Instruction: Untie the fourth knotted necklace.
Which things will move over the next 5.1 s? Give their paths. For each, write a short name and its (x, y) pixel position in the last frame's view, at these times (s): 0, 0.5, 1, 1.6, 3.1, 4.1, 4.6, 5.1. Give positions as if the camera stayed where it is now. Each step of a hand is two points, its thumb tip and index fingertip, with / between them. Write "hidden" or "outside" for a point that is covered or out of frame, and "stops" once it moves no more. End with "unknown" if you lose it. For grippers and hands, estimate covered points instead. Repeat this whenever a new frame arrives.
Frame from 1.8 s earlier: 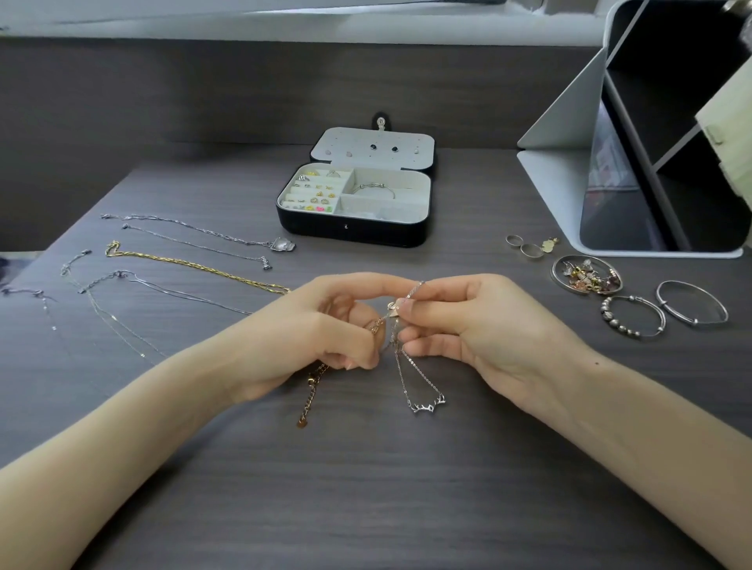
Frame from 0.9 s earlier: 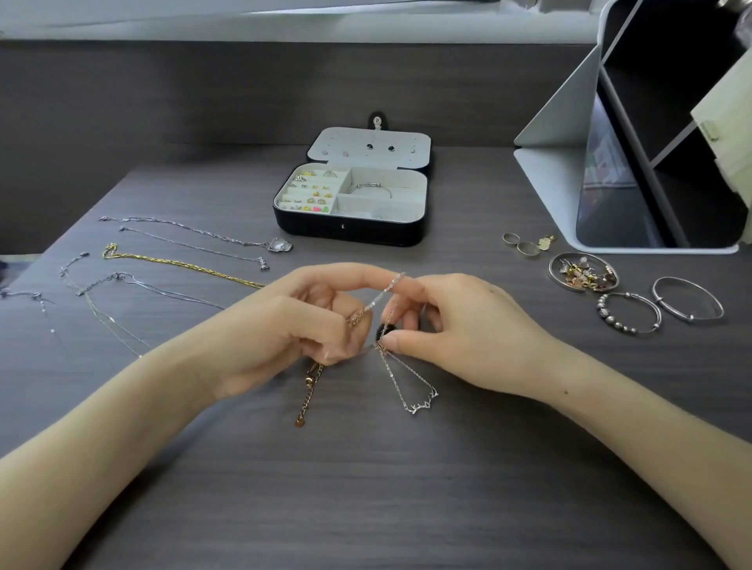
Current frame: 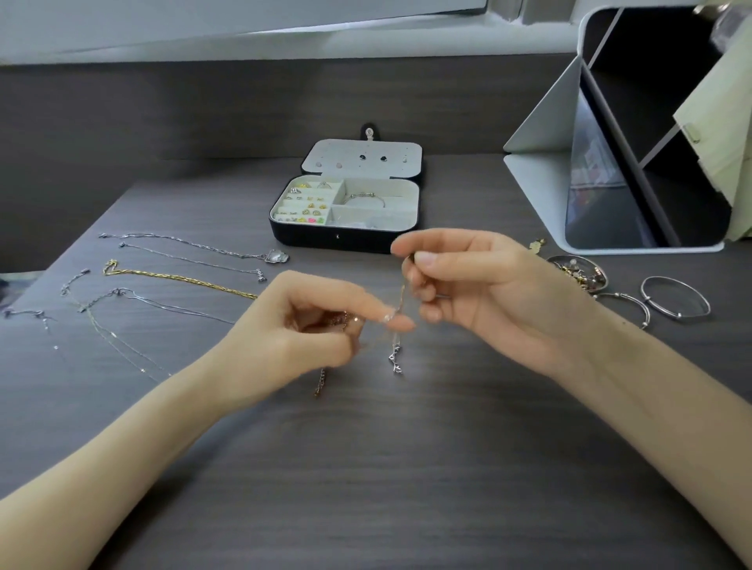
tangled gold and silver pendant necklaces: (395, 328) (401, 330) (406, 309) (376, 323) (379, 353) (364, 346) (367, 341) (370, 329)
left hand: (357, 355)/(410, 325) (357, 341)/(371, 379) (351, 327)/(372, 363) (371, 289)/(392, 291) (395, 286)/(341, 329) (349, 246)/(324, 319) (343, 254)/(373, 363) (355, 253)/(393, 354)
right hand: (410, 270)/(388, 261) (424, 259)/(409, 252) (446, 262)/(429, 255) (387, 308)/(384, 280) (384, 355)/(356, 363) (387, 386)/(403, 381) (398, 341)/(414, 347) (403, 301)/(402, 303)

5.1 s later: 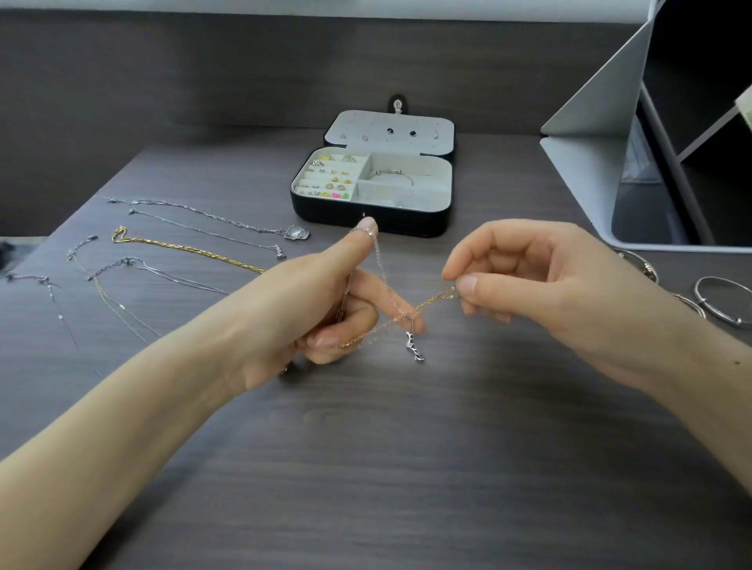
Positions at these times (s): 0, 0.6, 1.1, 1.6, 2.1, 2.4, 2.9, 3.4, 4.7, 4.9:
tangled gold and silver pendant necklaces: (405, 317) (409, 318) (406, 318) (414, 318) (412, 322) (415, 332) (415, 317) (410, 316) (408, 353) (401, 354)
left hand: (395, 231)/(427, 346) (399, 234)/(421, 370) (392, 240)/(405, 315) (397, 233)/(424, 332) (407, 240)/(420, 339) (413, 241)/(426, 343) (416, 241)/(426, 327) (412, 236)/(428, 326) (427, 230)/(418, 334) (414, 228)/(409, 338)
right hand: (444, 289)/(444, 290) (434, 288)/(432, 284) (441, 271)/(414, 277) (426, 297)/(433, 313) (420, 315)/(409, 323) (418, 328)/(420, 331) (440, 316)/(431, 325) (423, 302)/(425, 311) (423, 359)/(391, 345) (400, 374)/(379, 356)

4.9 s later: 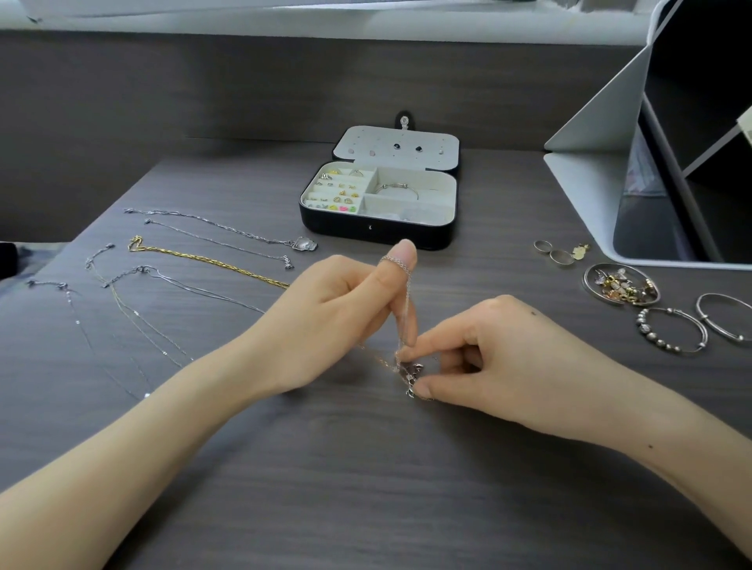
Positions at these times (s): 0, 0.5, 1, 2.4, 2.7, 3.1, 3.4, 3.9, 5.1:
tangled gold and silver pendant necklaces: (403, 364) (398, 365) (402, 352) (387, 331) (388, 332) (395, 324) (399, 331) (396, 326) (390, 310)
left hand: (417, 244)/(411, 349) (415, 243)/(398, 355) (408, 245)/(398, 355) (351, 215)/(356, 306) (356, 221)/(357, 308) (372, 226)/(371, 319) (393, 231)/(395, 340) (386, 232)/(390, 346) (362, 207)/(385, 288)
right hand: (402, 384)/(382, 366) (407, 365)/(418, 373) (437, 337)/(432, 348) (447, 355)/(447, 350) (453, 320)/(460, 324) (467, 276)/(456, 273) (483, 249)/(457, 250) (490, 247)/(467, 255) (461, 280)/(454, 278)

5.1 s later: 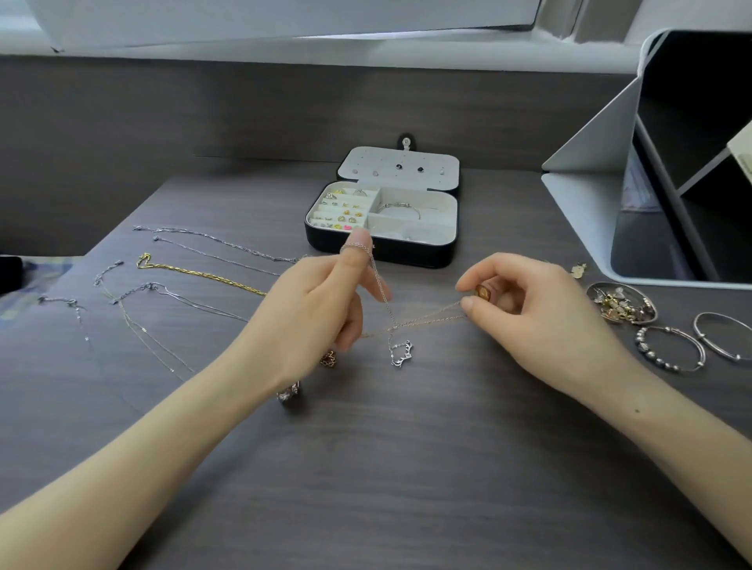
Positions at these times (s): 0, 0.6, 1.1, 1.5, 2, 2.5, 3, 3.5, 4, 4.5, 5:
tangled gold and silver pendant necklaces: (394, 328) (370, 332) (405, 359) (409, 367) (405, 366) (399, 362) (402, 356) (400, 354) (388, 355) (401, 363) (405, 361)
left hand: (368, 229)/(389, 306) (337, 239)/(349, 304) (392, 282)/(382, 311) (391, 299)/(381, 299) (375, 352)/(382, 358) (383, 346)/(372, 361) (379, 338)/(376, 354) (392, 343)/(391, 339) (388, 324)/(383, 317) (378, 344)/(385, 348) (388, 320)/(400, 331)
right hand: (463, 299)/(456, 297) (396, 307)/(405, 315) (418, 407)/(452, 401) (433, 428)/(469, 423) (424, 343)/(418, 329) (429, 340)/(436, 341) (437, 318)/(425, 322) (394, 337)/(383, 329) (388, 371)/(393, 362) (459, 335)/(454, 342) (459, 343)/(459, 353)

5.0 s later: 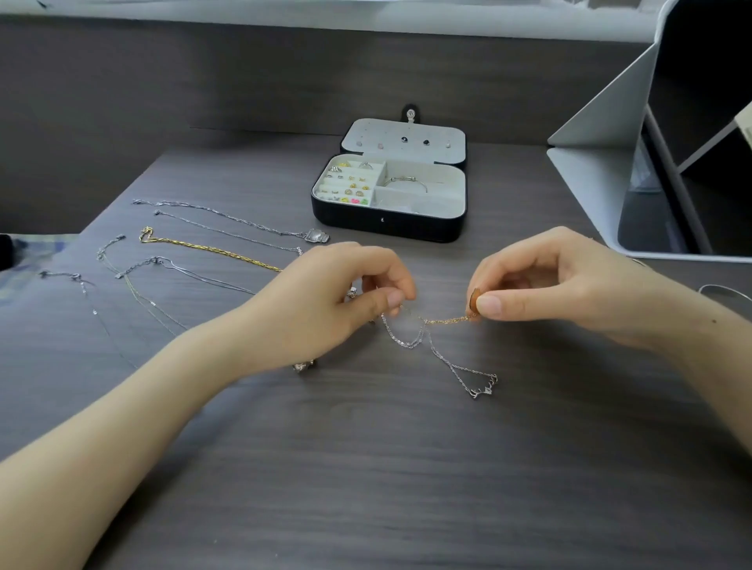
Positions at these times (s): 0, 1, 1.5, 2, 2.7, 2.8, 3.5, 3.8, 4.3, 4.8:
tangled gold and silver pendant necklaces: (421, 331) (433, 349) (383, 328) (383, 338) (383, 340) (385, 341) (437, 325) (431, 315) (432, 320) (416, 307)
left hand: (402, 292)/(415, 303) (430, 295)/(442, 305) (344, 228)/(375, 230) (341, 358)/(376, 343) (317, 332)/(372, 329) (319, 321)/(371, 330) (448, 305)/(418, 306) (441, 306)/(434, 319) (431, 312)/(439, 313) (386, 309)/(397, 312)
right hand: (476, 313)/(477, 322) (480, 391)/(499, 384) (362, 375)/(387, 385) (419, 386)/(450, 370) (358, 316)/(352, 312) (352, 321)/(351, 316) (420, 281)/(423, 255) (444, 274)/(430, 231) (444, 301)/(410, 270) (452, 277)/(429, 269)

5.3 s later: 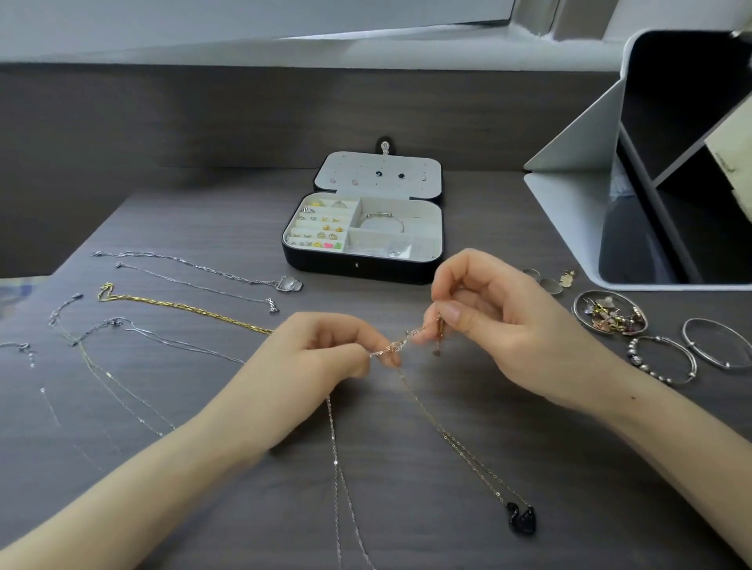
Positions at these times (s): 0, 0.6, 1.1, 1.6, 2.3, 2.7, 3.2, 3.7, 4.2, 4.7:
tangled gold and silver pendant necklaces: (396, 358) (399, 371) (389, 360) (392, 365) (402, 374) (405, 376) (410, 381) (399, 391) (401, 379) (400, 382)
left hand: (370, 359)/(410, 365) (414, 363)/(415, 356) (392, 338)/(398, 361) (400, 342)/(398, 350) (402, 332)/(418, 342) (395, 332)/(414, 331) (429, 360)/(419, 359) (389, 391)/(391, 391) (417, 365)/(410, 367) (408, 357)/(408, 363)
right hand: (436, 305)/(433, 304) (409, 362)/(396, 363) (416, 344)/(447, 333) (394, 384)/(401, 356) (405, 351)/(393, 357) (399, 343)/(405, 356) (415, 340)/(413, 359) (409, 345)/(410, 361) (424, 330)/(423, 348) (417, 327)/(424, 347)

